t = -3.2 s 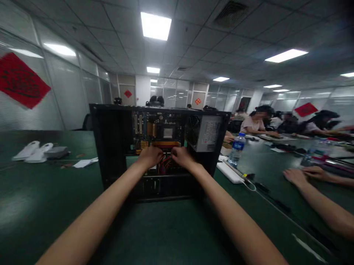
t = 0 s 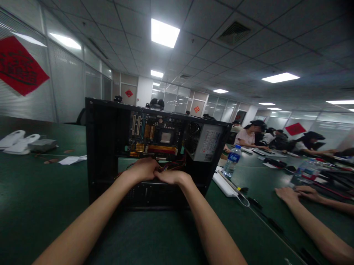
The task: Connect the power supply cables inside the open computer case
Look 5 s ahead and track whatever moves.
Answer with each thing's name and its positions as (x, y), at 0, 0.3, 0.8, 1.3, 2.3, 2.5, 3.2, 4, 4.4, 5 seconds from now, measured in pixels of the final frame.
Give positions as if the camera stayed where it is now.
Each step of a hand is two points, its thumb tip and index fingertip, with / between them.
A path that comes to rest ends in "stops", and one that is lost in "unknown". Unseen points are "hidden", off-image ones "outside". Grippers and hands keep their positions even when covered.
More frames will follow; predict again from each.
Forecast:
multicolored power cable bundle with connector: (162, 167) (163, 169) (158, 171) (165, 166) (173, 167) (172, 167) (173, 167) (174, 169) (175, 172) (177, 170)
left hand: (153, 174)/(156, 175) (155, 175)/(156, 175) (161, 157)/(160, 164) (170, 182)/(171, 177) (166, 163)/(176, 144) (166, 160)/(177, 144) (166, 161)/(179, 140) (165, 170)/(175, 143) (167, 172)/(180, 147) (166, 171)/(171, 148)

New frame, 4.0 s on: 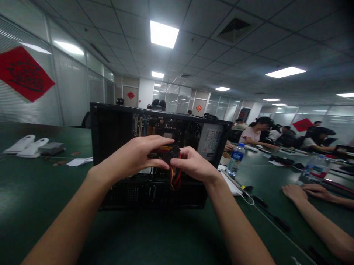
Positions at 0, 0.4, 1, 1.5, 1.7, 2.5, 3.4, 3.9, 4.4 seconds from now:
multicolored power cable bundle with connector: (175, 169) (176, 171) (178, 169) (176, 168) (175, 169) (172, 177) (168, 169) (166, 168) (163, 169)
left hand: (166, 169)/(175, 143) (169, 171)/(180, 147) (168, 170)/(172, 148) (167, 167)/(171, 147) (164, 166)/(170, 149) (166, 165)/(170, 155) (161, 159)/(165, 155) (159, 160)/(161, 160) (156, 161)/(158, 160)
right hand: (169, 163)/(168, 168) (169, 166)/(169, 170) (169, 163)/(169, 169) (165, 161)/(167, 165) (163, 162)/(165, 166) (164, 164)/(157, 161) (168, 158)/(165, 157) (168, 161)/(163, 161) (174, 162)/(169, 162)

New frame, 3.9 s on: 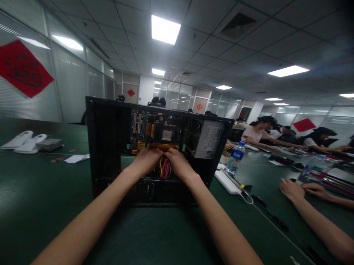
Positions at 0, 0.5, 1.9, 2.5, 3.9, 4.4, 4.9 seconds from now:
multicolored power cable bundle with connector: (165, 166) (162, 167) (159, 168) stops

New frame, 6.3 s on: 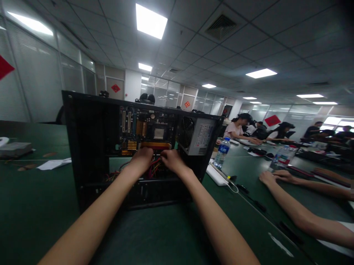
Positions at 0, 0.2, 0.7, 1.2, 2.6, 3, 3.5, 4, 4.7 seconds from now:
multicolored power cable bundle with connector: (154, 166) (155, 166) (155, 166) (157, 166) hidden (157, 158) (161, 163) (162, 160) (155, 164)
left hand: (150, 157)/(150, 158) (151, 158)/(151, 158) (151, 157)/(151, 158) (150, 158)/(152, 158) (154, 163)/(155, 161) (153, 168)/(157, 168) (158, 177)/(156, 178) (158, 175)/(157, 175) (161, 150)/(162, 152)
right hand: (162, 157)/(159, 156) (162, 157)/(160, 157) (162, 157)/(159, 157) (163, 157)/(158, 157) (156, 160)/(152, 156) (155, 165)/(152, 170) (155, 175)/(153, 180) (156, 172)/(157, 177) (160, 144)/(157, 148)

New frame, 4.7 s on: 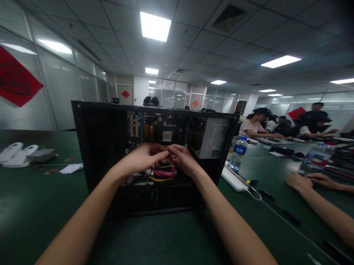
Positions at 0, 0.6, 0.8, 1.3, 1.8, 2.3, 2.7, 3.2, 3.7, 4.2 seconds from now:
multicolored power cable bundle with connector: (164, 169) (157, 183) (159, 182) (165, 182) (167, 178) (171, 168) (176, 167) (175, 168) (175, 169) (171, 170)
left hand: (169, 154)/(170, 155) (153, 187)/(154, 185) (161, 173)/(162, 176) (159, 184)/(164, 171) (152, 192)/(159, 187) (164, 164)/(169, 142) (171, 166)/(174, 137) (169, 164)/(170, 141) (169, 167)/(171, 142) (163, 161)/(165, 142)
right hand: (168, 147)/(166, 151) (156, 160)/(157, 168) (159, 168)/(161, 175) (158, 185)/(163, 186) (160, 168)/(173, 176) (164, 154)/(167, 163) (167, 151)/(169, 162) (159, 159)/(162, 162) (159, 156)/(160, 161) (164, 156)/(154, 152)

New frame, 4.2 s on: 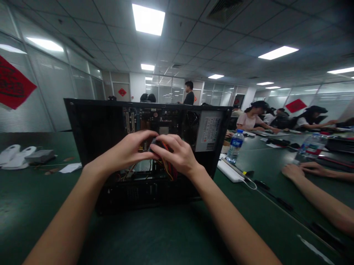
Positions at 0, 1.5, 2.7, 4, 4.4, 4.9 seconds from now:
multicolored power cable bundle with connector: (166, 164) (163, 163) (160, 164) stops
left hand: (158, 155)/(160, 137) (156, 155)/(159, 155) stops
right hand: (160, 151)/(150, 147) (174, 154)/(168, 153) (169, 159)/(165, 157) (167, 160)/(164, 158) (167, 160)/(163, 159) (164, 156)/(161, 155)

